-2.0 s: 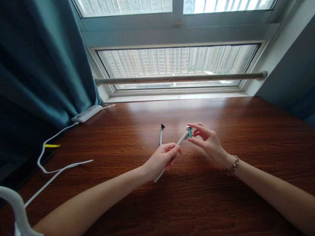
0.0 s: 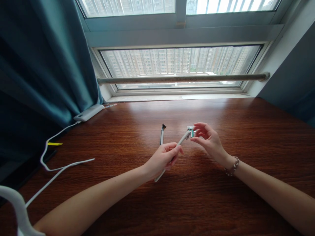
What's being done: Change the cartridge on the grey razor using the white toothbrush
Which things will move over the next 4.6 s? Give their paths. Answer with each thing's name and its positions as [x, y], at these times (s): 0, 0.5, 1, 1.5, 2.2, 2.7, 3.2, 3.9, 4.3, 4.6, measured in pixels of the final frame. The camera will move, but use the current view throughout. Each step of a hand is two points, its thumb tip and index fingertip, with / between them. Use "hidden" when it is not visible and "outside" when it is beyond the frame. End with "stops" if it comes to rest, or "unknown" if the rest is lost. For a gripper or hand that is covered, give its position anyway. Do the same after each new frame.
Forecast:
right hand: [191, 139]/[195, 126] [195, 133]/[193, 128] [192, 138]/[188, 133] [192, 137]/[190, 131] [194, 136]/[192, 126] [192, 140]/[190, 131] [191, 140]/[187, 134] [193, 137]/[190, 135] stops

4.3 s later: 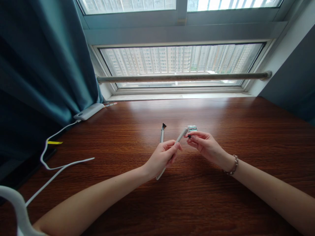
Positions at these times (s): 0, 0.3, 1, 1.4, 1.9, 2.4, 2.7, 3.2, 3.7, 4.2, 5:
white toothbrush: [172, 153] [172, 155] [173, 157] [173, 155] [173, 155] [173, 154] [172, 157] [169, 154] [171, 158] [170, 156] [174, 160]
green and black razor cartridge: [190, 136] [190, 136] [192, 132] [190, 140] [191, 140] [190, 139] [190, 141] [187, 139] [191, 133] [191, 132] [193, 130]
right hand: [193, 137]/[190, 134] [193, 137]/[191, 133] [193, 136]/[192, 127] [192, 138]/[188, 135] [192, 138]/[187, 135] [192, 137]/[189, 133] [192, 138]/[189, 134] [191, 141]/[186, 132] [194, 137]/[191, 127] [193, 135]/[190, 130] [195, 133]/[192, 128]

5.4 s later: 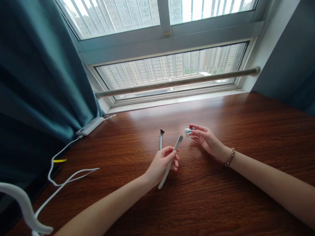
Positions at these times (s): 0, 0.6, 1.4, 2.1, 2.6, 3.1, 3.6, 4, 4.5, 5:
white toothbrush: [171, 162] [173, 159] [178, 148] stops
green and black razor cartridge: [190, 130] [197, 124] [195, 125] [194, 127] [194, 127] [189, 134] [188, 137] [183, 137] [183, 136] [182, 134]
green and black razor cartridge: hidden [191, 133] [191, 133] [191, 133] [190, 136] [185, 146] [188, 149] [186, 147] [185, 146] [185, 143]
clear plastic cartridge case: [189, 132] [189, 132] [189, 132] [189, 132] [189, 134] [184, 142] [188, 144] [186, 143] [184, 142] [184, 139]
left hand: [177, 151]/[178, 152] [179, 146]/[176, 151] [181, 140]/[177, 139] [190, 140]/[186, 130] [193, 141]/[188, 130] [188, 149]/[181, 137] [191, 154]/[185, 138] [182, 140]/[182, 136] [181, 139]/[181, 135] [187, 147]/[181, 133]
right hand: [193, 132]/[191, 126] [197, 127]/[196, 121] [195, 128]/[194, 124] [193, 131]/[194, 125] [192, 131]/[194, 125] [188, 138]/[190, 134] [186, 142]/[189, 137] [190, 137]/[187, 135] [189, 134]/[188, 132] [187, 142]/[185, 141]

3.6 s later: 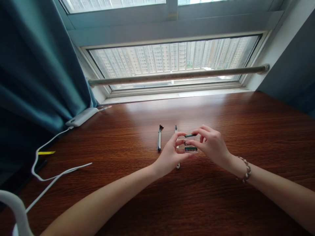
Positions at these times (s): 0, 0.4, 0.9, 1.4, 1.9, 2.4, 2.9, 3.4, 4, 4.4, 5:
green and black razor cartridge: [190, 136] [186, 136] [185, 135] [184, 132] [186, 133] [201, 125] [186, 140] [184, 139] [186, 143] [186, 139] [190, 142]
green and black razor cartridge: [191, 149] [189, 147] [187, 146] [187, 142] [186, 141] [201, 129] [190, 144] [191, 137] [197, 137] stops
clear plastic cartridge case: [191, 144] [188, 142] [186, 141] [186, 138] [186, 138] [201, 130] [189, 146] [187, 145] [189, 150] [188, 145] [191, 149]
left hand: [194, 155]/[187, 137] [185, 139]/[185, 135] [184, 139]/[183, 134] [189, 147]/[183, 131] [189, 146]/[183, 128] [187, 145]/[184, 135] [185, 139]/[186, 139] [184, 139]/[186, 139] [186, 141]/[188, 142] [191, 149]/[188, 137] [194, 160]/[191, 138]
right hand: [188, 141]/[192, 136] [192, 136]/[189, 134] [193, 133]/[191, 130] [189, 141]/[187, 140] [190, 139]/[190, 141] [200, 128]/[202, 128] [189, 143]/[190, 144] [192, 136]/[193, 138] [190, 140]/[190, 142] [190, 137]/[191, 140] [191, 140]/[194, 142]

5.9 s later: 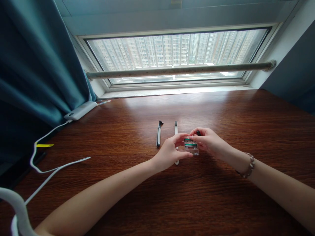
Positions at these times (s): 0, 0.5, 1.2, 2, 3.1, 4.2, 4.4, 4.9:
white toothbrush: [177, 142] [177, 142] [177, 142] [177, 142] [193, 129] stops
green and black razor cartridge: [190, 140] [187, 136] [201, 127] stops
green and black razor cartridge: [198, 134] hidden hidden [183, 137] [172, 125] stops
clear plastic cartridge case: [191, 146] [189, 142] [201, 129] stops
left hand: [194, 157]/[192, 137] [192, 151]/[187, 132] [188, 147]/[187, 135] [187, 144]/[183, 132] [176, 131]/[172, 121] [173, 129]/[172, 120] stops
right hand: [189, 137]/[191, 137] [191, 134]/[197, 138] [204, 119]/[206, 122] [192, 129]/[180, 133] [196, 134]/[194, 131] [194, 135]/[200, 141] stops

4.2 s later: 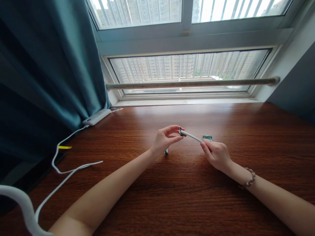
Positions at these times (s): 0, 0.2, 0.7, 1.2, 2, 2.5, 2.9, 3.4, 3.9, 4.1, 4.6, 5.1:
green and black razor cartridge: [181, 132] [181, 132] [181, 134] [182, 135] [180, 132] [180, 132] [180, 133] [180, 133] [180, 135] [182, 138] [183, 138] [186, 141]
left hand: [182, 138]/[181, 129] [182, 139]/[181, 130] [181, 139]/[180, 130] [183, 141]/[182, 131] [182, 139]/[180, 128] [182, 140]/[179, 130] [184, 141]/[180, 129] [183, 140]/[180, 129] [183, 141]/[181, 132] [185, 144]/[182, 135] [185, 144]/[183, 134] [188, 148]/[186, 137]
right hand: [202, 145]/[207, 151] [202, 144]/[207, 150] [200, 144]/[207, 151] [199, 144]/[207, 150] [200, 144]/[208, 151] [199, 145]/[204, 152] [200, 145]/[202, 151] [200, 147]/[202, 151] [200, 148]/[201, 153] [199, 150]/[202, 155] [199, 148]/[202, 154] [199, 147]/[205, 153]

